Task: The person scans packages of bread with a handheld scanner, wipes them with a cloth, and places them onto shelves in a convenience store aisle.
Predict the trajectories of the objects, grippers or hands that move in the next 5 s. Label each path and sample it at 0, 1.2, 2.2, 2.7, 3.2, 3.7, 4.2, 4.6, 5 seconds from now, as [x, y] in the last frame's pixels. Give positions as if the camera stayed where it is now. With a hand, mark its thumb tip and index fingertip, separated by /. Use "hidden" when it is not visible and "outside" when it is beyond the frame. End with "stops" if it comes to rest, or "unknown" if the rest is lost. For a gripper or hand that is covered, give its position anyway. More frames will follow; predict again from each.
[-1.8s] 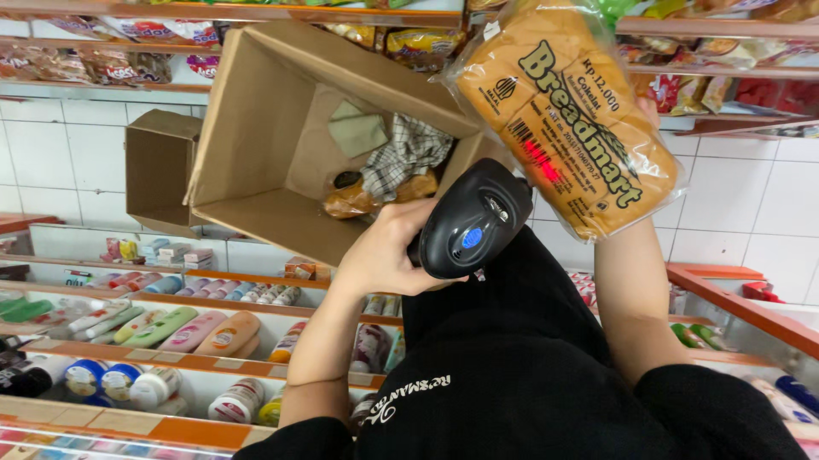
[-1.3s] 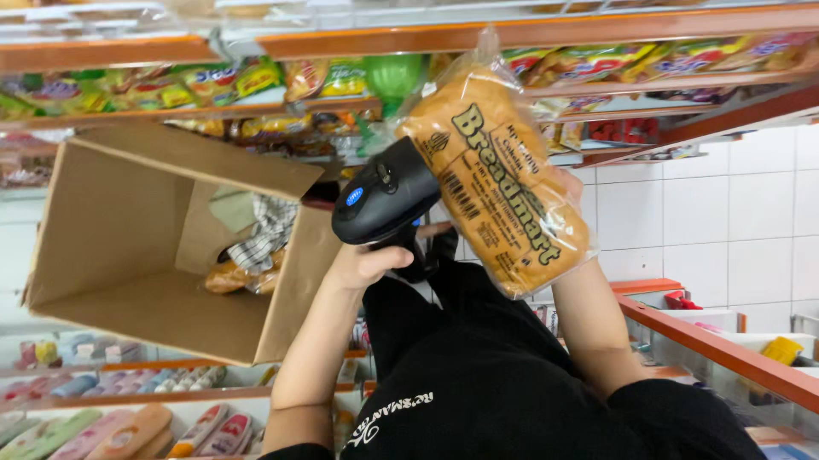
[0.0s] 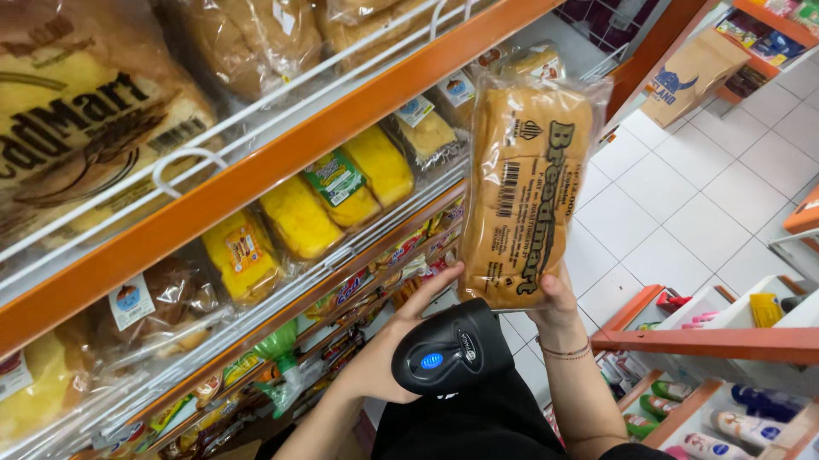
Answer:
black handheld barcode scanner: [450, 350] [670, 48] outside [451, 272] outside outside outside outside outside
Breadmart bread package with green lettering: [527, 192] outside outside hidden hidden hidden hidden hidden hidden
left hand: [440, 389]/[473, 325] [657, 78]/outside [608, 19]/outside [502, 280]/[475, 264] outside outside outside outside outside
right hand: [544, 277]/[519, 228] outside outside [480, 200]/[457, 158] outside outside outside outside outside

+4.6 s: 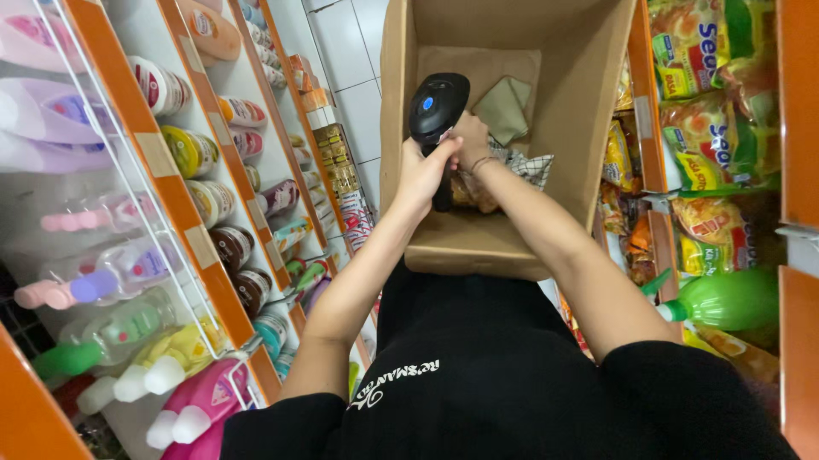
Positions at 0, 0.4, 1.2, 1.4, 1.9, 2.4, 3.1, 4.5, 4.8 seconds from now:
black handheld barcode scanner: [438, 118] [424, 114] [462, 169] [495, 229] [554, 286] [630, 429] outside outside outside
BM Bakery bread package with black round label: [471, 189] [491, 80] [552, 189] [571, 239] [596, 315] [655, 440] outside outside outside
left hand: [459, 141]/[454, 138] [437, 136]/[434, 104] [441, 225]/[491, 125] [461, 262]/[510, 224] [510, 289]/[548, 267] [593, 427]/[633, 419] outside outside outside
right hand: [442, 137]/[448, 131] [489, 125]/[509, 84] [594, 243]/[567, 173] [590, 258]/[576, 195] [644, 355]/[629, 288] outside/[681, 395] outside outside outside

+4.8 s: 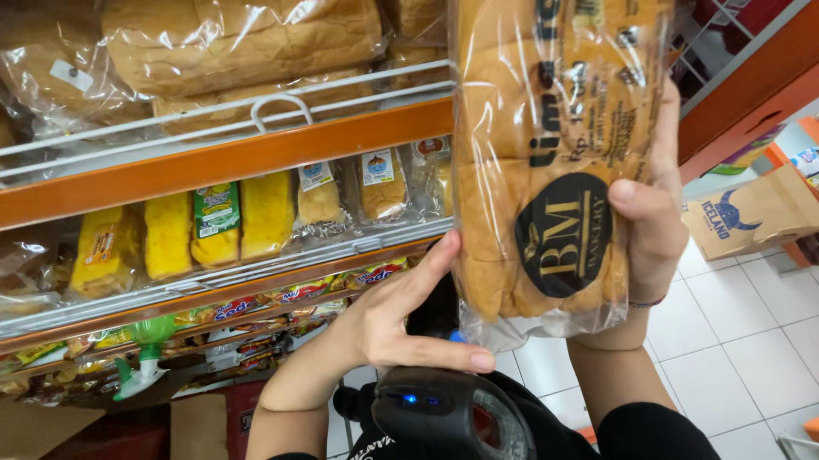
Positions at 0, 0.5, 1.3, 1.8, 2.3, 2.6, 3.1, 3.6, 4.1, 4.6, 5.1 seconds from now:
black handheld barcode scanner: [450, 415] [465, 270] [465, 80] [438, 54] [293, 234] [136, 418] outside outside outside outside outside
BM Bakery bread package with black round label: [561, 160] [544, 56] outside outside hidden hidden hidden hidden hidden hidden hidden
left hand: [459, 357]/[444, 232] [464, 194]/[411, 103] [496, 125]/[469, 31] [477, 122]/outside [339, 278]/[275, 225] [189, 438]/[131, 412] outside outside outside outside outside
right hand: [609, 180]/[628, 68] [709, 80]/outside outside outside [469, 141]/[477, 122] [194, 356]/[192, 337] outside outside outside outside outside

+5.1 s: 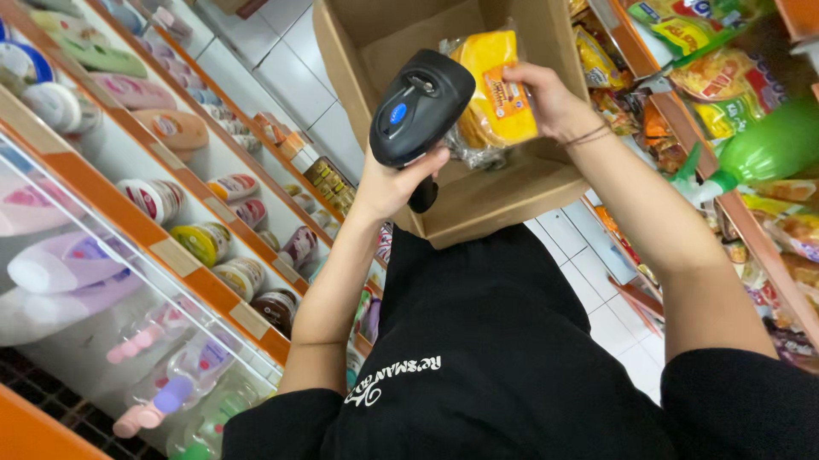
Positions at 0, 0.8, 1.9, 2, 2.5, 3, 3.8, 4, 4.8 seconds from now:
black handheld barcode scanner: [420, 112] [583, 247] [784, 307] outside outside outside [597, 89] [478, 69] [460, 88]
yellow cake packet with orange label: [493, 89] [656, 216] outside outside outside outside hidden hidden hidden
left hand: [447, 156]/[439, 137] [542, 271]/[590, 232] [757, 348]/[812, 308] [795, 356]/outside outside outside [599, 148]/[601, 99] [504, 96]/[491, 78] [456, 79]/[433, 54]
right hand: [507, 73]/[476, 74] [727, 208]/[638, 139] outside outside outside outside [818, 203]/outside [691, 141]/[720, 130] [541, 85]/[543, 75]

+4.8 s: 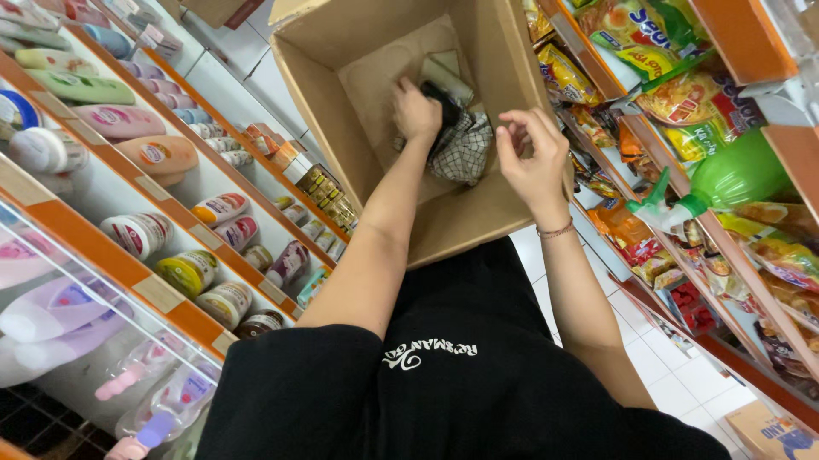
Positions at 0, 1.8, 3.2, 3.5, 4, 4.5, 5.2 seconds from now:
black handheld barcode scanner: [442, 109] [498, 265] stops
pale green cloth: [447, 73] hidden [574, 334] [625, 364] [633, 338] [570, 297] [556, 264]
large open cardboard box: [416, 121] [442, 137] [619, 370] [658, 406] [634, 380] [593, 322] [587, 292]
right hand: [502, 129]/[503, 120] [547, 181]/[611, 136] [673, 425]/[694, 381] [682, 459]/[704, 422] [621, 425]/[638, 422] [587, 358]/[600, 358] [597, 315]/[607, 314]

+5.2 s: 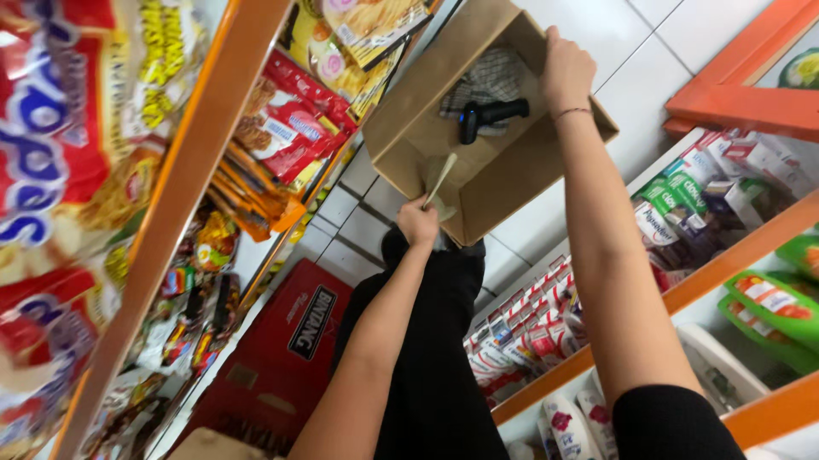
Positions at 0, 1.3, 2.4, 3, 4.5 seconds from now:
pale green cloth: [438, 181] [556, 172] [670, 178] hidden outside
black and white checkered cloth: [489, 83] [469, 65] [653, 318] outside outside
large open cardboard box: [486, 121] [477, 92] stops
medium open cardboard box: [218, 447] [218, 447] [218, 447] [218, 447] [281, 410]
left hand: [429, 201]/[426, 189] [482, 108]/[481, 98] [703, 452]/[690, 389] unknown
right hand: [556, 61]/[552, 35] [555, 162]/[559, 152] [645, 254]/[604, 198] outside outside

